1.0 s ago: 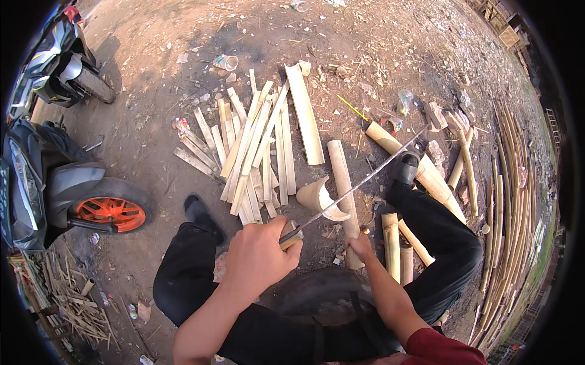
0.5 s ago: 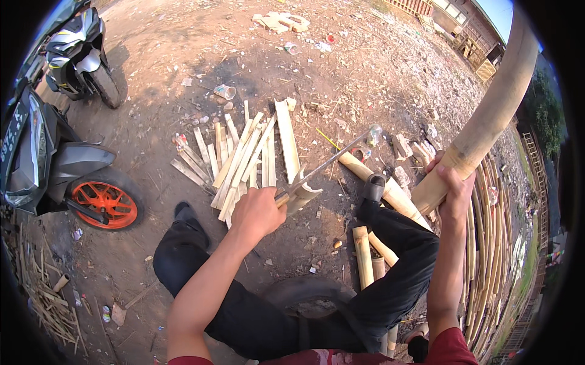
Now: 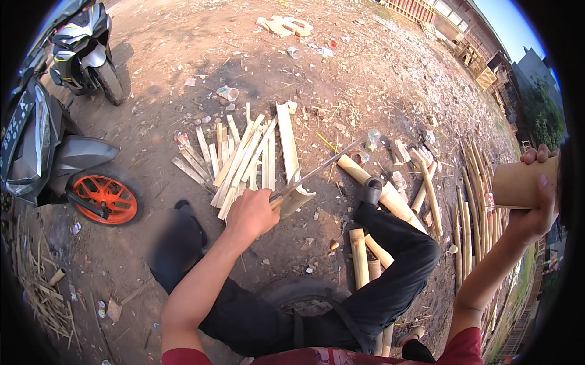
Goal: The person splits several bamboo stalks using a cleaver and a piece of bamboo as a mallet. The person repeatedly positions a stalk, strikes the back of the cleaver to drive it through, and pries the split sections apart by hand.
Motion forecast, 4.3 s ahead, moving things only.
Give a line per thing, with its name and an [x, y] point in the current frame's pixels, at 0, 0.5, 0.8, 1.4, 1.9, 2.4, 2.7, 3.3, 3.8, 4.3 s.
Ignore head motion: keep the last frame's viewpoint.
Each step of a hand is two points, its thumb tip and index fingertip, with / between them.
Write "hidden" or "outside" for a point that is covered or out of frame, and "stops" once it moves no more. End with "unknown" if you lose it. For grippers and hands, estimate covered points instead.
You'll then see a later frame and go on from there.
thick bamboo mallet: [539, 181] [344, 160] [496, 92] [446, 90] [429, 88] [468, 68] [329, 147] [345, 170] [549, 159] [497, 88]
half-round bamboo section: [294, 199] [293, 197] [294, 197] [302, 193] [304, 195] [303, 190] [299, 193] [298, 191] [299, 188] [298, 186]
left hand: [274, 210]/[267, 203] [274, 201]/[269, 196] [274, 208]/[270, 201] [277, 206]/[275, 203] [279, 209]/[277, 206] [280, 202]/[275, 199] [276, 201]/[271, 195] [271, 201]/[268, 197] [278, 199]/[271, 195] [278, 197]/[273, 193]
right hand: [543, 178]/[548, 147] [367, 230]/[375, 209] [466, 168]/[464, 148] [419, 180]/[421, 162] [412, 181]/[411, 159] [444, 139]/[445, 124] [352, 220]/[362, 199] [349, 249]/[354, 231] [550, 158]/[550, 125] [458, 175]/[462, 154]

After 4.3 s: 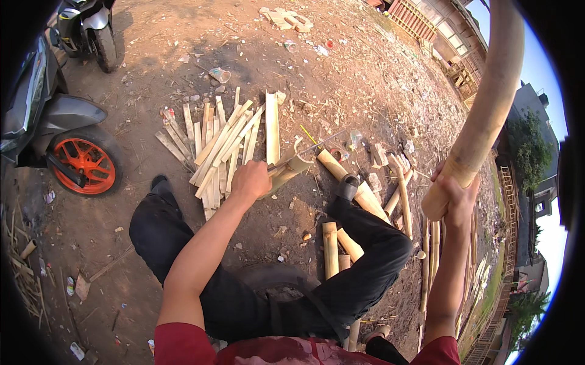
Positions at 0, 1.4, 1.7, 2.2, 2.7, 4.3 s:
long metal cleaver: [298, 156] [291, 150] [294, 161] [276, 155] [286, 161] [277, 172]
thick bamboo mallet: [489, 109] [342, 151] [506, 133] [353, 118] [406, 130] [366, 102]
half-round bamboo section: [285, 172] [276, 169] [282, 175] [270, 167] [278, 175] [272, 180]
left hand: [266, 179]/[261, 175] [255, 183]/[251, 177] [261, 186]/[255, 180] [243, 186]/[241, 179] [254, 189]/[251, 182] [246, 196]/[245, 192]
right hand: [444, 178]/[448, 161] [334, 218]/[340, 210] [462, 146]/[465, 130] [350, 210]/[351, 196] [397, 271]/[370, 253] [357, 184]/[359, 174]

